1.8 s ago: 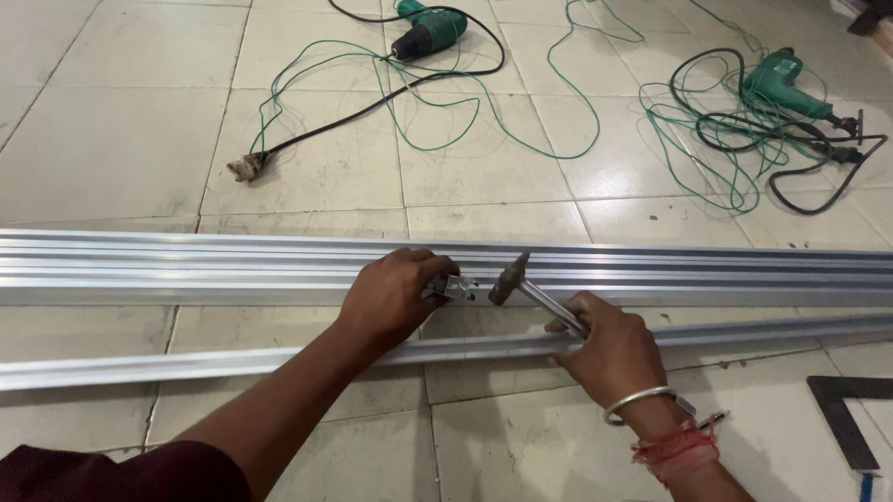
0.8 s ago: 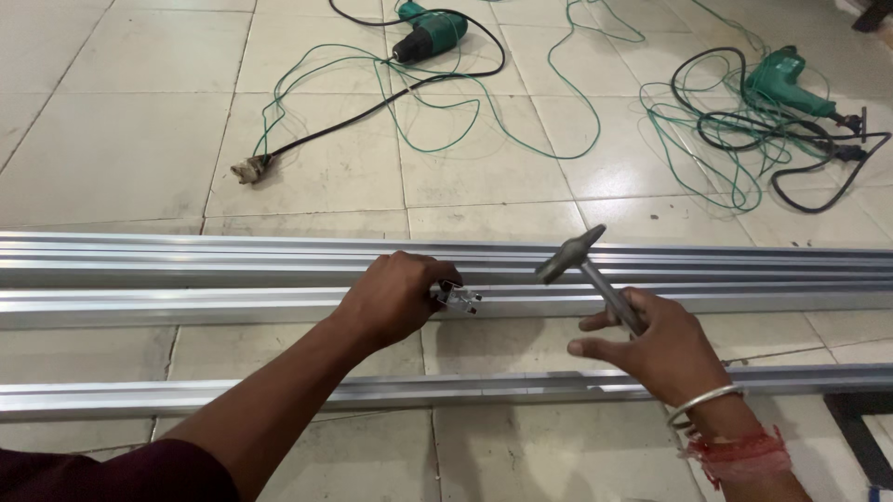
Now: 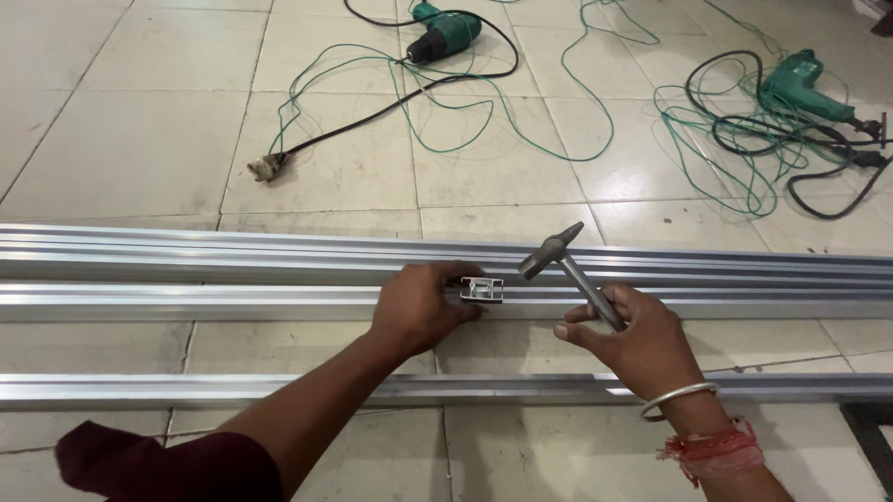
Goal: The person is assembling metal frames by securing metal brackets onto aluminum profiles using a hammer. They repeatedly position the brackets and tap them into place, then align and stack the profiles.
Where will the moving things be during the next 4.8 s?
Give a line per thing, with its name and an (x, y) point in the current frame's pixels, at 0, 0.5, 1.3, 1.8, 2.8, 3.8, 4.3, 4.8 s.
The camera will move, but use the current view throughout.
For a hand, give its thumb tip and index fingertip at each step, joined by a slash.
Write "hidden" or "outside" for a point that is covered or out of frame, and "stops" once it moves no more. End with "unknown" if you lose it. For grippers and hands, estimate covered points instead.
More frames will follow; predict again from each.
steel-handled hammer: (582, 282) (578, 284) (575, 284) (575, 286) (575, 287) (559, 297) stops
right hand: (553, 330)/(580, 324) (549, 331)/(572, 322) (551, 333)/(576, 327) (549, 336)/(573, 330) (551, 337)/(575, 332) (567, 320)/(567, 275) (571, 329)/(556, 277) (575, 323)/(563, 272)

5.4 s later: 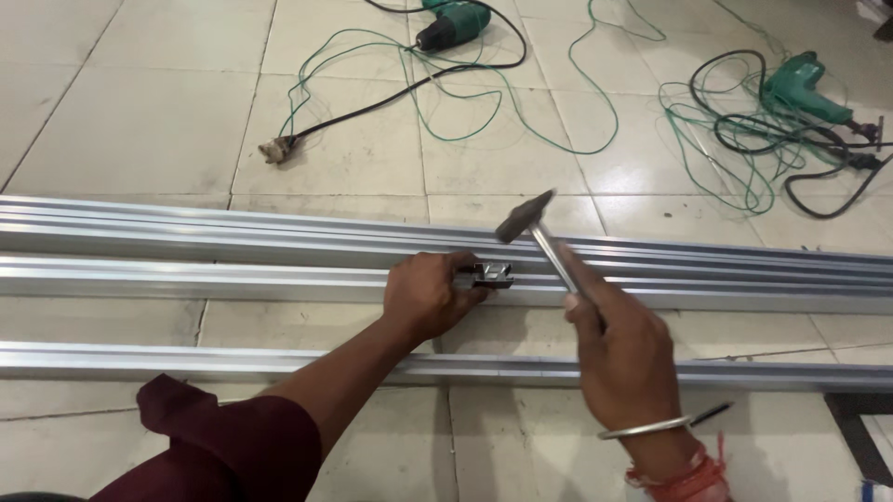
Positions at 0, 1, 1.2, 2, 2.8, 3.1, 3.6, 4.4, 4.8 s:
steel-handled hammer: (557, 264) (589, 255) (587, 251) (576, 255) (574, 259) (578, 255) (571, 260) (575, 264) (577, 264)
small metal bracket: (490, 275) (517, 317) (512, 255) (473, 288) (486, 256) (501, 249) (491, 269) (502, 271) (503, 273)
long aluminum profile: (460, 287) (462, 335) stops
long aluminum profile: (460, 254) (460, 254) (460, 254) (459, 256) (462, 277) stops
left hand: (488, 294)/(474, 272) (514, 336)/(507, 311) (508, 283)/(499, 260) (457, 277)/(464, 268) (486, 275)/(477, 257) (499, 271)/(489, 256) (486, 291)/(480, 262) (499, 290)/(494, 263) (499, 289)/(493, 267)
right hand: (571, 299)/(567, 249) (571, 297)/(586, 285) (571, 294)/(584, 283) (560, 302)/(576, 291) (559, 304)/(573, 290) (561, 303)/(578, 290) (554, 305)/(571, 289) (560, 311)/(578, 295) (560, 313)/(576, 296)

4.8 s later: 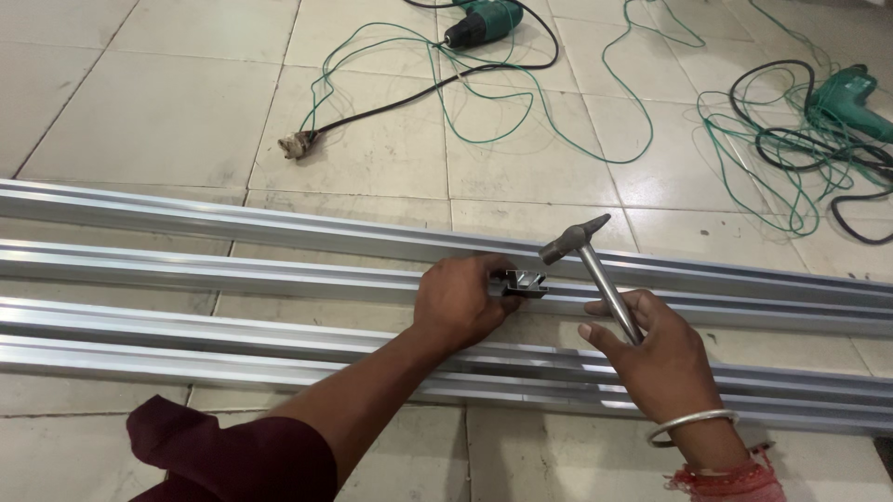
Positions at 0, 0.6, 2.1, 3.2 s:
steel-handled hammer: (603, 280) (600, 280) (594, 295) (651, 261)
small metal bracket: (523, 284) (523, 283) (516, 287) (579, 270)
left hand: (519, 302)/(512, 278) (519, 301)/(513, 277) (515, 301)/(509, 273) (568, 296)/(565, 268)
right hand: (582, 331)/(599, 314) (577, 328)/(598, 318) (618, 324)/(605, 265) (592, 321)/(627, 297)

